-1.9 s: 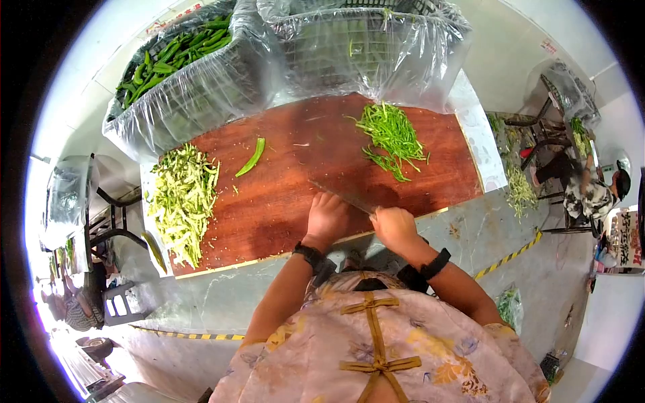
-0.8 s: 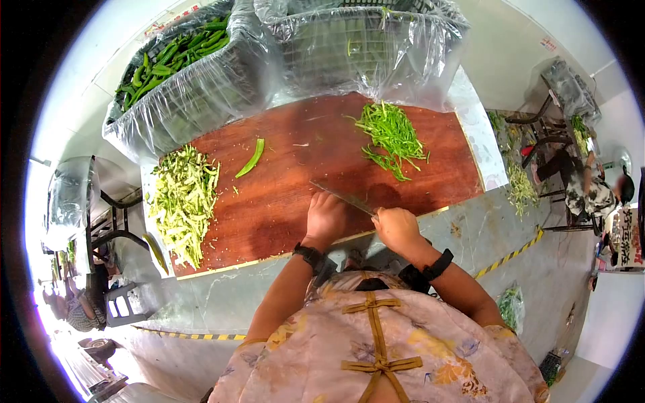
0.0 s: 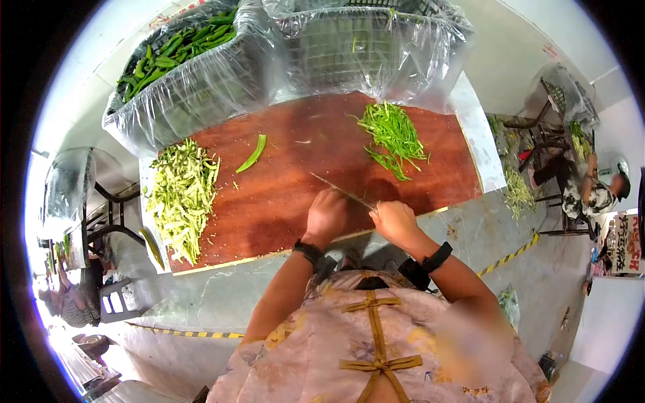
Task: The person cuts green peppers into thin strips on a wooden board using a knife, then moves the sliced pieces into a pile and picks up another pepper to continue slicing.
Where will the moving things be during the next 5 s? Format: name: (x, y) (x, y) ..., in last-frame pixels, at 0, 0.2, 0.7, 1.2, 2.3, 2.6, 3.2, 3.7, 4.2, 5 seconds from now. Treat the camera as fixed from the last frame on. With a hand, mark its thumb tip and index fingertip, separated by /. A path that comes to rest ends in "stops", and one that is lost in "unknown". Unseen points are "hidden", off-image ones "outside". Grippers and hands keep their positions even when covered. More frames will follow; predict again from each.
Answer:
steel cleaver: (348, 193) (347, 196) (334, 171) (346, 195) (346, 191) (330, 181) (354, 220) (393, 148) (372, 183) (374, 177)
long green pepper piece: (255, 155) (255, 155) (255, 155) (255, 155) (255, 155) (255, 155) (255, 155) (258, 150) (263, 149) (336, 191)
bunch of thin green pepper strips: (388, 163) (388, 163) (388, 163) (388, 163) (388, 163) (388, 163) (388, 163) (393, 141) stops
left hand: (341, 206)/(345, 198) (341, 207)/(344, 200) (342, 205)/(346, 198) (336, 205)/(340, 198) (339, 206)/(342, 197) (340, 205)/(344, 197) (287, 185)/(288, 176) (259, 178)/(256, 166) (257, 160)/(255, 152) (351, 209)/(361, 198)
right hand: (372, 212)/(381, 212) (373, 214)/(382, 214) (357, 191)/(365, 193) (372, 213)/(381, 213) (372, 211)/(380, 212) (356, 199)/(363, 199) (387, 228)/(386, 215) (402, 163)/(406, 161) (390, 206)/(393, 201) (390, 202)/(397, 202)

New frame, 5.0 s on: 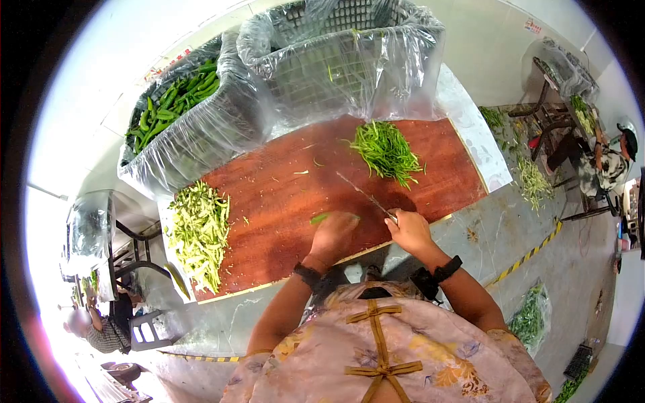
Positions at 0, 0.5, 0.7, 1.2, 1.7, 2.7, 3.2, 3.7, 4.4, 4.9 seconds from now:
steel cleaver: (369, 197) (351, 218) (355, 217) (349, 216) (377, 165) (378, 182) (358, 206) (354, 201) (358, 203) (343, 198)
long green pepper piece: (333, 216) (327, 218) (334, 216) (323, 219) (331, 217) (338, 204) (324, 209) stops
left hand: (351, 231)/(359, 219) (351, 231)/(357, 219) (352, 230)/(354, 220) (351, 232)/(353, 221) (350, 231)/(354, 218) (355, 218)/(361, 205) stops
right hand: (387, 219)/(395, 218) (374, 235)/(380, 228) (378, 231)/(383, 225) (372, 233)/(378, 226) (386, 190)/(390, 197) (396, 199)/(402, 199) (386, 222)/(391, 217) (381, 215)/(387, 214) (379, 217)/(387, 217) (371, 211)/(377, 213)

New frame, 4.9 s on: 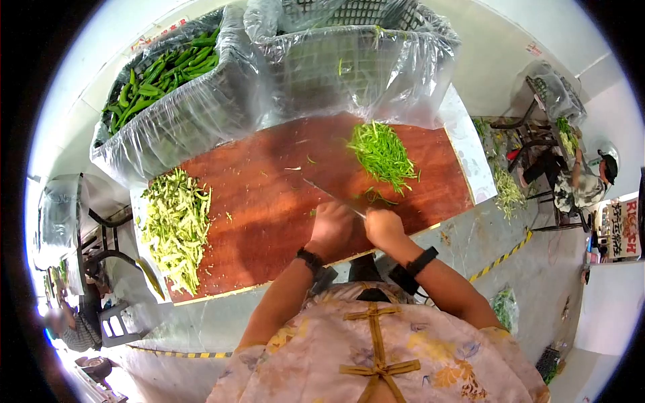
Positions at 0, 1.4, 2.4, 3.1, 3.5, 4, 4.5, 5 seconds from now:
steel cleaver: (338, 199) (353, 211) (347, 207) (338, 196) (352, 213) (334, 201) (351, 214) (338, 206)
right hand: (366, 216)/(371, 218) (380, 230)/(386, 232) (372, 227)/(378, 229) (364, 215)/(370, 217) (377, 232)/(384, 234) (362, 217)/(367, 219) (377, 235)/(385, 235) (367, 224)/(372, 225)

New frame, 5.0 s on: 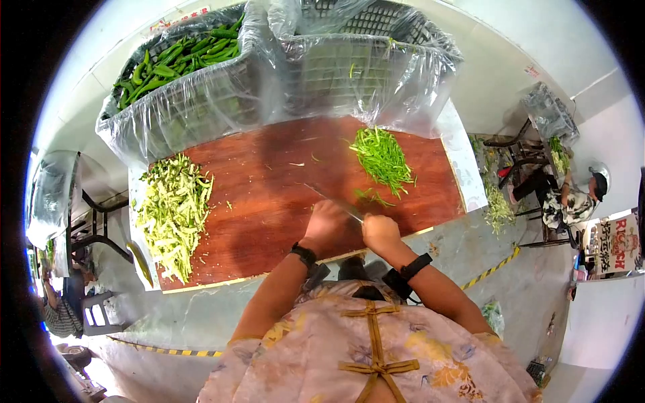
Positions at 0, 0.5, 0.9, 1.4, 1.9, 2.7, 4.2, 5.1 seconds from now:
steel cleaver: (339, 204) (338, 190) (350, 211) (331, 197) (348, 209) (347, 210) (331, 190) (320, 194)
right hand: (365, 222)/(370, 224) (363, 209)/(368, 211) (375, 230)/(381, 232) (357, 214)/(363, 216) (373, 226)/(380, 227) (374, 229)/(379, 231) (356, 210)/(363, 211) (347, 209)/(352, 211)

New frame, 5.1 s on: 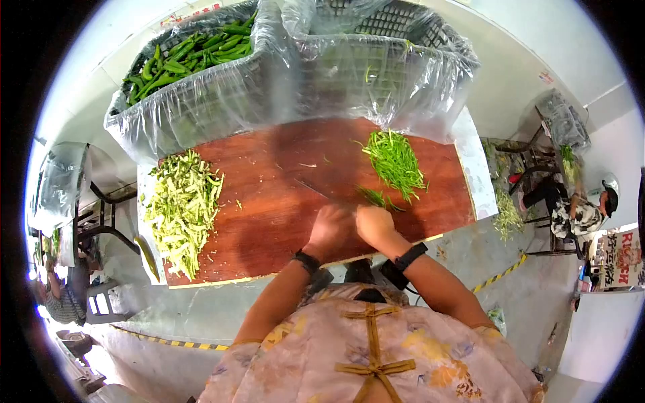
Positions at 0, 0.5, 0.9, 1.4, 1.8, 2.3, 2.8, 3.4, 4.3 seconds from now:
steel cleaver: (331, 196) (354, 215) (352, 213) (355, 214) (363, 189) (367, 214) (358, 208) stops
right hand: (357, 213)/(362, 216) (380, 232)/(387, 232) (378, 231)/(385, 230) (381, 231)/(386, 231) (386, 211)/(391, 213) (393, 234)/(398, 232) (383, 226)/(388, 227) stops

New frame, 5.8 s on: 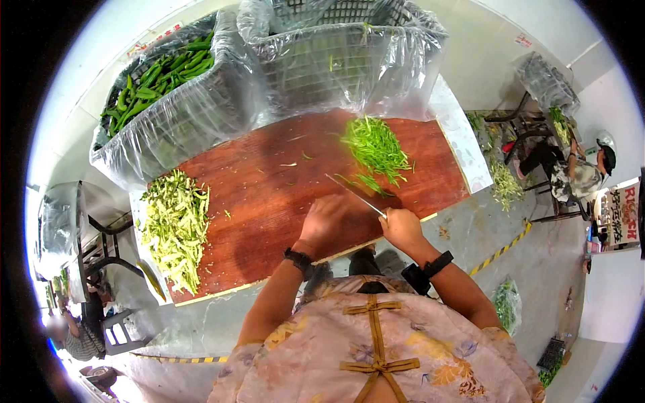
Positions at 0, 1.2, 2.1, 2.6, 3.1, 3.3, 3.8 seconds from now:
steel cleaver: (359, 196) (339, 202) (334, 202) (315, 190) (331, 200) (328, 199) (324, 178)
right hand: (381, 217)/(388, 217) (369, 215)/(375, 214) (363, 214)/(370, 211) (345, 204)/(350, 205) (360, 215)/(368, 215) (360, 216)/(367, 216) (350, 199)/(357, 201)

